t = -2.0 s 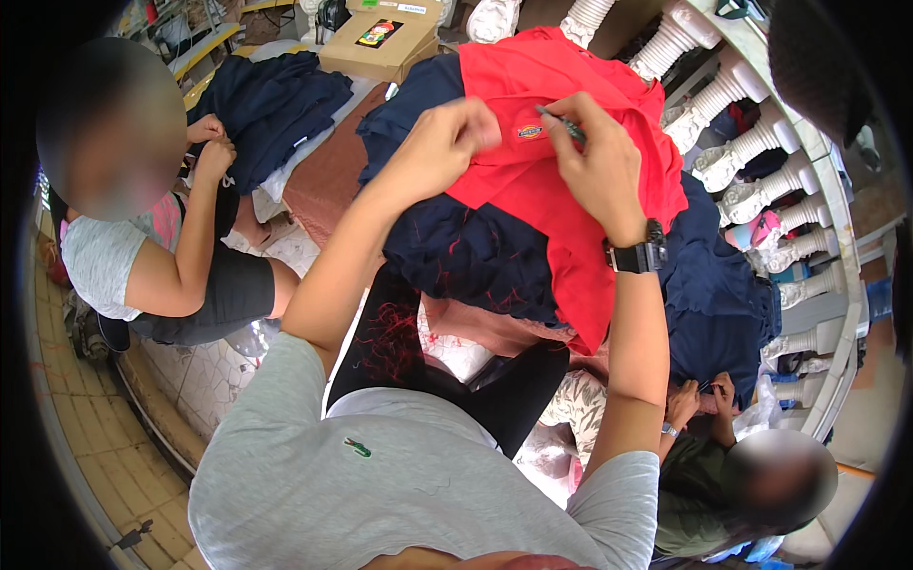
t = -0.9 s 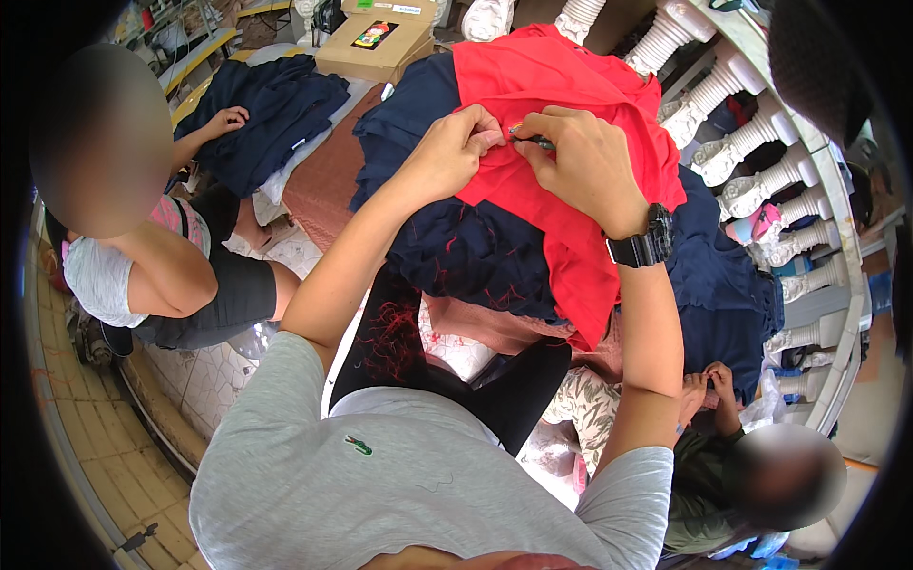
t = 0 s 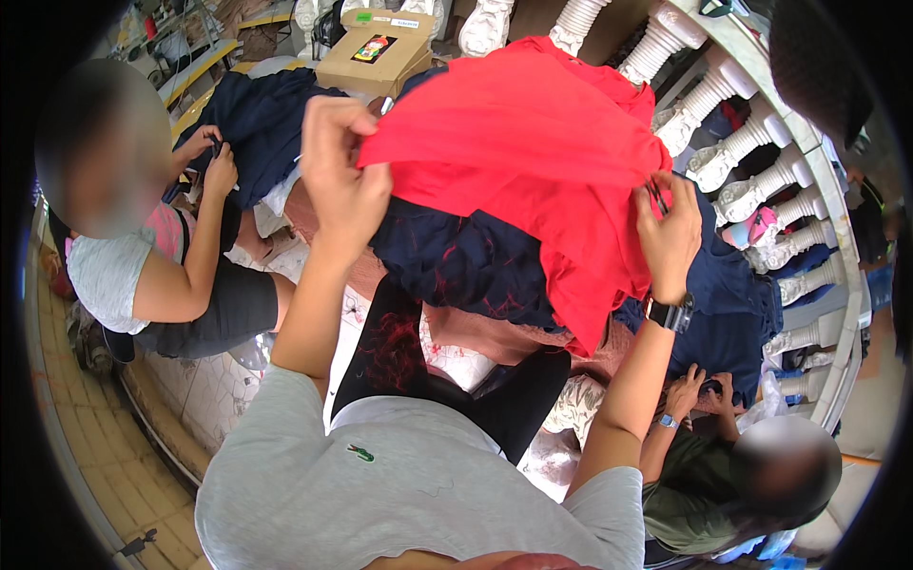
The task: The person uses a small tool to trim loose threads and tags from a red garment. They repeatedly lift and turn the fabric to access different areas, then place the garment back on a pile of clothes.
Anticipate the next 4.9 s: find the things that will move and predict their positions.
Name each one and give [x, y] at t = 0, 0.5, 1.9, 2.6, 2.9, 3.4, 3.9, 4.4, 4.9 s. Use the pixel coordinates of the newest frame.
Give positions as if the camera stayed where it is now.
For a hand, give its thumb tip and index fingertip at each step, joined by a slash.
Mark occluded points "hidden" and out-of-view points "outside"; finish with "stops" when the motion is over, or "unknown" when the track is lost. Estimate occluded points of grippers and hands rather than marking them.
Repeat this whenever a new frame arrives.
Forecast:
red sweatshirt: [514, 131] [524, 170] [539, 86] [510, 144] [483, 111] [516, 120] [528, 119] [509, 154] [521, 155]
small black thread snips: [656, 197] [655, 311] hidden hidden hidden [762, 113] [751, 136] [741, 143] [731, 149]
left hand: [392, 136]/[380, 126] [379, 245]/[379, 214] [273, 27]/[300, 27] [425, 99]/[462, 74] [254, 85]/[335, 44] [354, 5]/[375, 9] [392, 41]/[404, 38] [293, 288]/[290, 300] [309, 412]/[300, 382]
right hand: [646, 192]/[659, 176] [607, 316]/[617, 298] outside [765, 1]/[767, 6] [778, 28]/[779, 40] [734, 91]/[743, 111] [751, 101]/[754, 122] [686, 135]/[697, 154] [703, 131]/[712, 148]

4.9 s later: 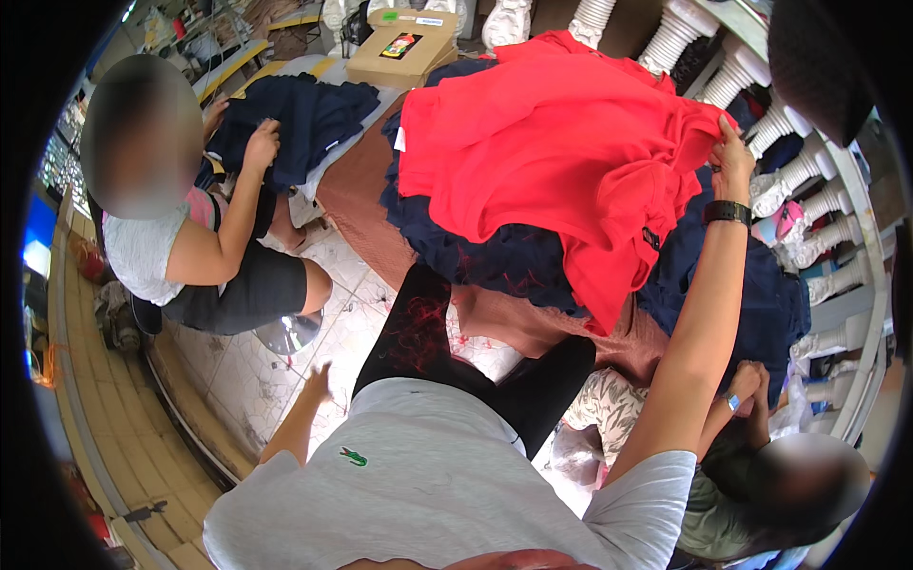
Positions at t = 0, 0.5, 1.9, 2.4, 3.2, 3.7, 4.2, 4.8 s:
red sweatshirt: [542, 142] [554, 147] [575, 34] [559, 22] [600, 38] [649, 30] [597, 37] [597, 37]
red sweatshirt: [613, 274] [613, 274] [613, 274] [613, 274] [613, 274] [613, 274] [613, 274] [646, 162]
small black thread snips: [745, 133] [737, 140] [811, 107] [818, 117] [827, 133] [782, 99] [716, 198] [653, 264]
left hand: [326, 396]/[319, 366] [443, 100]/[430, 87] unknown
right hand: [717, 116]/[727, 133] [718, 124]/[725, 126] [819, 61]/[820, 50] unknown

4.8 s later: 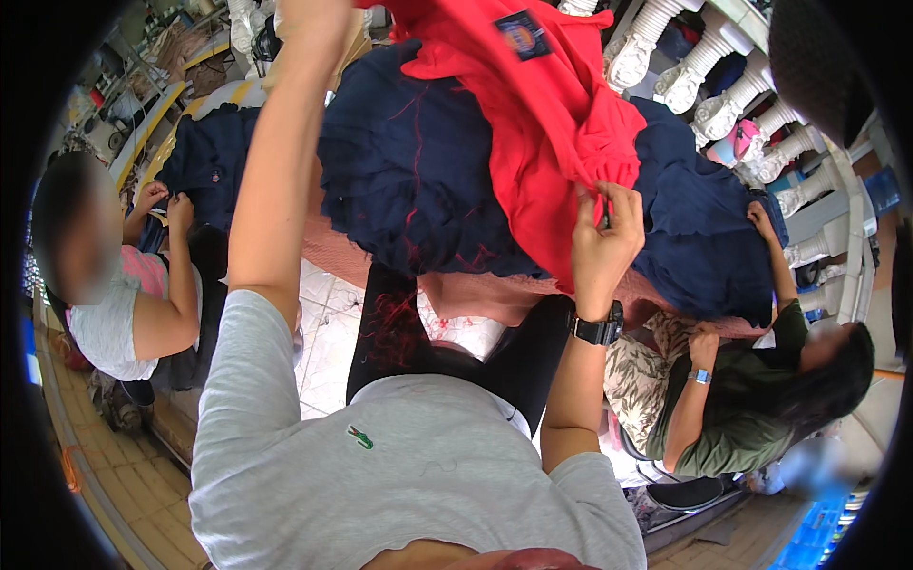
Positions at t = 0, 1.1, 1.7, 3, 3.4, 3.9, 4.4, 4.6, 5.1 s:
red sweatshirt: [542, 114] [491, 141] [501, 130] [468, 105] [479, 92] [469, 109] [490, 118] [496, 126] [470, 144]
small black thread snips: [606, 209] [627, 197] [693, 142] [610, 121] [570, 148] [522, 141] [499, 246] [617, 232] [641, 222]
left hand: outside [373, 185]/[371, 184] [509, 242]/[509, 215] [403, 109]/[365, 51] [403, 127]/[363, 60] [444, 170]/[394, 87] [389, 107]/[386, 106] [403, 109]/[399, 104] [354, 226]/[344, 218]
right hand: [579, 193]/[596, 185] [600, 177]/[608, 167] [669, 120]/[664, 106] [571, 108]/[584, 101] [529, 121]/[535, 114] [465, 141]/[492, 98] [470, 232]/[471, 212] [575, 199]/[586, 190] [618, 197]/[629, 188]

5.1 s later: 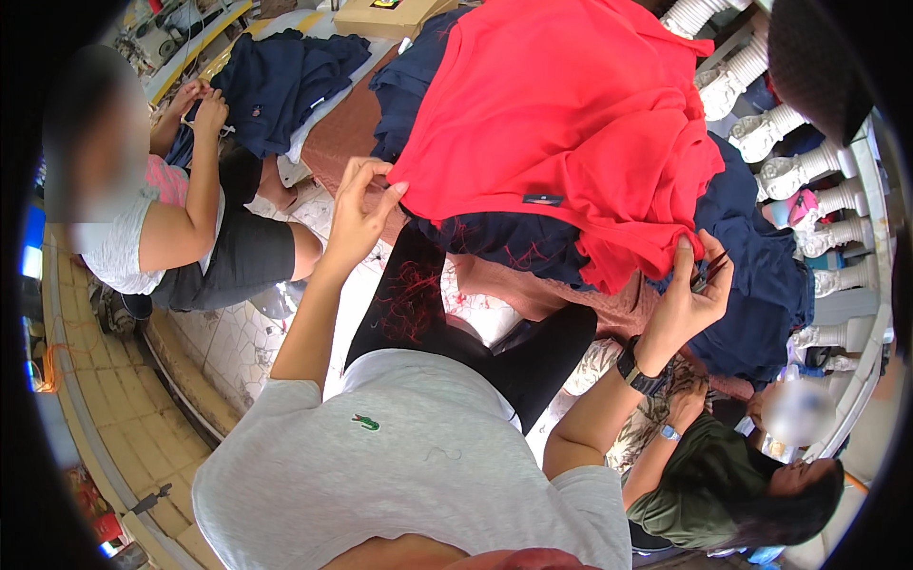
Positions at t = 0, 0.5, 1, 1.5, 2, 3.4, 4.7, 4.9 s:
red sweatshirt: [556, 135] [571, 139] [609, 94] [607, 106] stops
small black thread snips: [703, 274] [523, 267] [650, 157] [637, 200] [639, 208] hidden [648, 214] [644, 212]
left hand: [405, 185]/[396, 174] [447, 147]/[438, 78] [560, 82]/[563, 24] [588, 159]/[584, 131] [588, 171]/[593, 142] [589, 163]/[586, 165] [594, 176]/[585, 140] [601, 166]/[598, 146]
right hand: [689, 240]/[701, 235] [504, 237]/[495, 251] [620, 122]/[608, 143] [614, 161]/[599, 172] [616, 172]/[603, 180] [606, 170]/[579, 200] [634, 183]/[622, 195] [631, 183]/[621, 202]

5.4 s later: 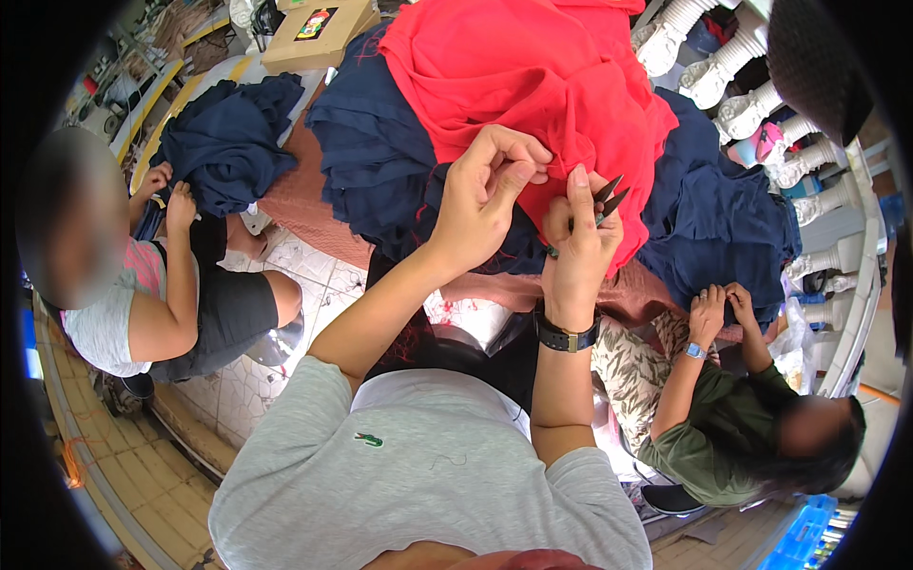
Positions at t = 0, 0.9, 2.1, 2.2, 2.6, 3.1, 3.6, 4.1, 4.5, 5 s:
red sweatshirt: [542, 107] [540, 108] [541, 93] [542, 91] [539, 95] [543, 92] [541, 96] [538, 97] [546, 85] [544, 92]
small black thread snips: [602, 204] [553, 206] [608, 190] [607, 190] [576, 191] [536, 193] [586, 198] [609, 184] [603, 183] [604, 191]
left hand: [541, 170]/[536, 152] [537, 171]/[529, 175] [536, 155]/[530, 131] [539, 148]/[532, 133] [527, 141]/[524, 151] [530, 150]/[523, 162] [507, 142]/[505, 154] [474, 241]/[479, 216] [538, 156]/[544, 136] [542, 168]/[547, 146]
right hand: [578, 174]/[567, 181] [559, 196]/[537, 222] [587, 163]/[589, 190] [584, 162]/[587, 192] [608, 189]/[578, 207] [556, 169]/[516, 202] [564, 166]/[564, 193] [592, 158]/[581, 188] [585, 157]/[576, 182] [586, 163]/[566, 164]

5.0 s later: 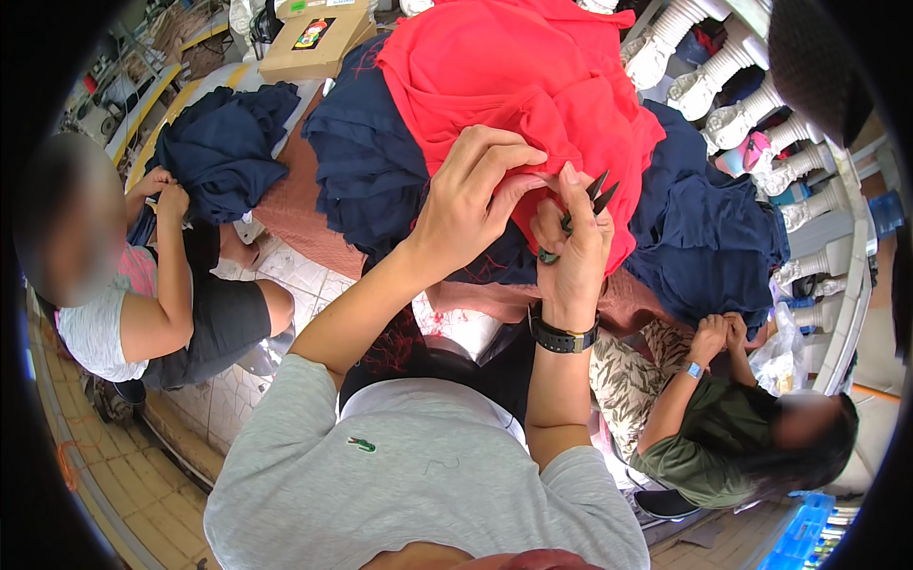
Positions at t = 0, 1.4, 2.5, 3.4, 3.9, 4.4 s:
small black thread snips: [592, 201] [575, 185] [579, 233] [596, 197] [585, 203] [569, 198]
left hand: [532, 179]/[537, 158] [526, 160]/[524, 144] [487, 148]/[494, 127] [475, 149]/[478, 105] [493, 164]/[494, 140] [485, 158]/[484, 151]
right hand: [574, 175]/[555, 176] [548, 162]/[536, 166] [536, 199]/[577, 182] [558, 168]/[583, 155] [528, 174]/[565, 145] [512, 165]/[547, 140]

